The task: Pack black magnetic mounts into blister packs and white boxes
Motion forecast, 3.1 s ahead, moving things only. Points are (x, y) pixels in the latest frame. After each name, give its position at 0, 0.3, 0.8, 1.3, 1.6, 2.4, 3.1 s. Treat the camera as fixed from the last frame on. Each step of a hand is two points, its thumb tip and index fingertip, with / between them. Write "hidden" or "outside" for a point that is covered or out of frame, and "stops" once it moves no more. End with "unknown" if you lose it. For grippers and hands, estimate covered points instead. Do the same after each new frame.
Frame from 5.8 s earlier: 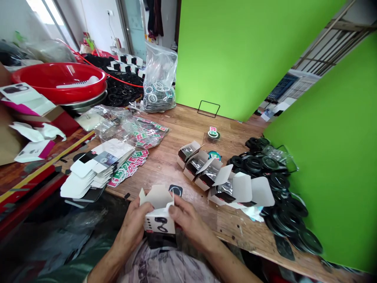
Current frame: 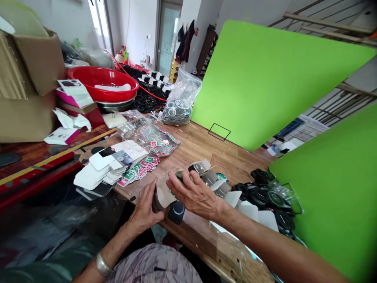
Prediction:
black and white product box: (164, 193) (168, 200) (164, 198) (160, 196) (161, 192) (189, 157) (199, 155)
blister pack with black mount: (178, 178) (175, 202) (166, 193) (160, 191) (159, 188) (188, 153) hidden
left hand: (162, 205)/(157, 179) (163, 208)/(164, 182) (165, 204)/(163, 182) (165, 204)/(156, 183) (155, 201)/(152, 187) (185, 160)/(187, 150) (205, 162)/(202, 157)
right hand: (179, 191)/(167, 182) (178, 204)/(169, 195) (168, 191)/(161, 183) (163, 194)/(159, 191) (151, 207)/(152, 202) (201, 241)/(195, 234) (216, 249)/(212, 237)

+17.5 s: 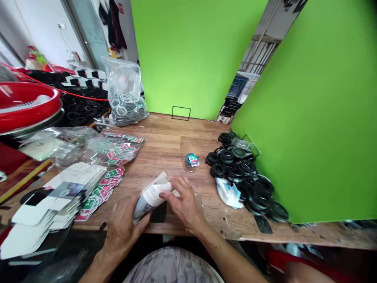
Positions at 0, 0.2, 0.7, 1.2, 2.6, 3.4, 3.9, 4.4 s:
black and white product box: (151, 197) (157, 196) (174, 223) (164, 219) (175, 253) (174, 241) (153, 235) (148, 195)
left hand: (150, 211)/(143, 194) (156, 208)/(148, 194) (168, 216)/(173, 205) (168, 214)/(155, 198) (167, 226)/(176, 213) (167, 217)/(170, 211) (157, 182)/(166, 188) (159, 204)/(139, 182)
right hand: (160, 192)/(163, 190) (167, 194)/(165, 195) (175, 203)/(167, 181) (178, 215)/(176, 188) (180, 236)/(174, 221) (187, 228)/(180, 219) (175, 219)/(173, 206) (181, 168)/(190, 156)

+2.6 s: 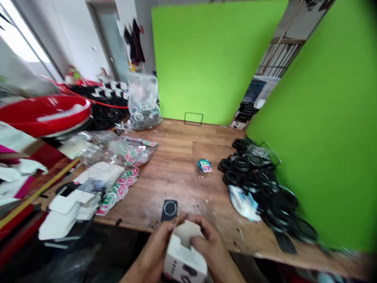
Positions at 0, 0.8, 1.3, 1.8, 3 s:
blister pack with teal-topped mount: (204, 167) (204, 167) (204, 167) (204, 163) (173, 204)
black and white product box: (186, 255) (185, 244) (165, 234) (161, 196) (177, 210)
left hand: (179, 227)/(188, 216) (179, 218)/(181, 213) (170, 183)/(178, 189) (170, 205)/(152, 182) (183, 219)/(172, 193)
right hand: (191, 239)/(185, 223) (199, 232)/(191, 222) (186, 222)/(185, 208) (193, 172)/(202, 160) (176, 212)/(170, 199)

